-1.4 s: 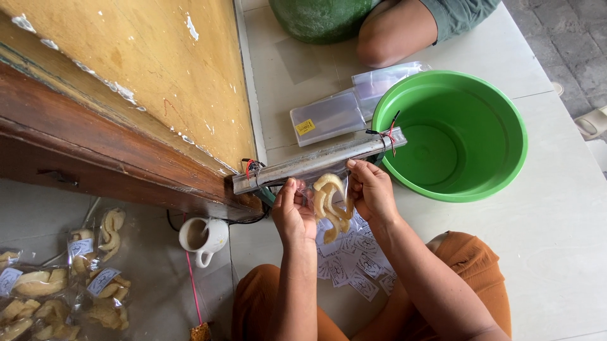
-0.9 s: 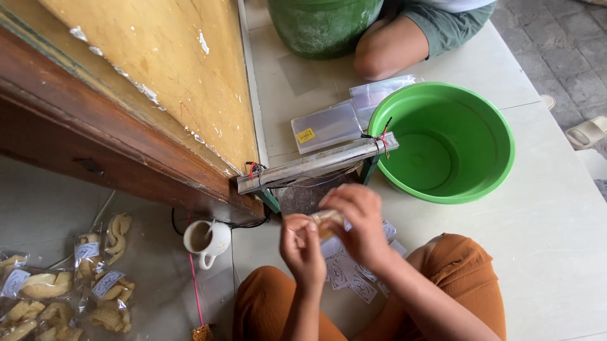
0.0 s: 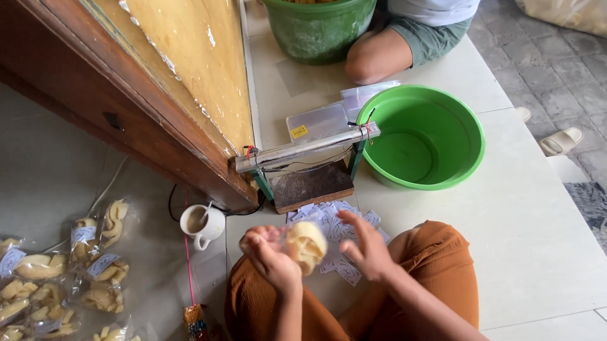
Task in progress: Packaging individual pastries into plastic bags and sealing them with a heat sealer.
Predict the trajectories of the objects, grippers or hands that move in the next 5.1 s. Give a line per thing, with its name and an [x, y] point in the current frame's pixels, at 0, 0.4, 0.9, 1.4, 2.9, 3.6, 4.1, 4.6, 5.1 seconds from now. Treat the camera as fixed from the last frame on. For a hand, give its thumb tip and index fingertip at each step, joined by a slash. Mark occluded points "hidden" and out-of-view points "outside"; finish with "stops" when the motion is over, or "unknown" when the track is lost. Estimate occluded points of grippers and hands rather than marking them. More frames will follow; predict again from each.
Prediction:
clear labeled plastic bag of pastry: [304, 244] [333, 241] [355, 296] [314, 235] [324, 236] [327, 230] [318, 236] [364, 228] [333, 252]
left hand: [257, 240]/[265, 239] [322, 260]/[295, 220] [372, 315]/[310, 265] [264, 251]/[286, 215] [301, 251]/[292, 217] [287, 239]/[293, 235] [273, 248]/[282, 248] [303, 248]/[297, 232] [304, 249]/[309, 246]
right hand: [344, 242]/[342, 213] [357, 257]/[352, 220] [381, 309]/[367, 259] [367, 268]/[346, 230] [371, 216]/[360, 216] [369, 219]/[368, 200] [369, 213]/[366, 213] [361, 249]/[356, 209] [352, 267]/[340, 224]

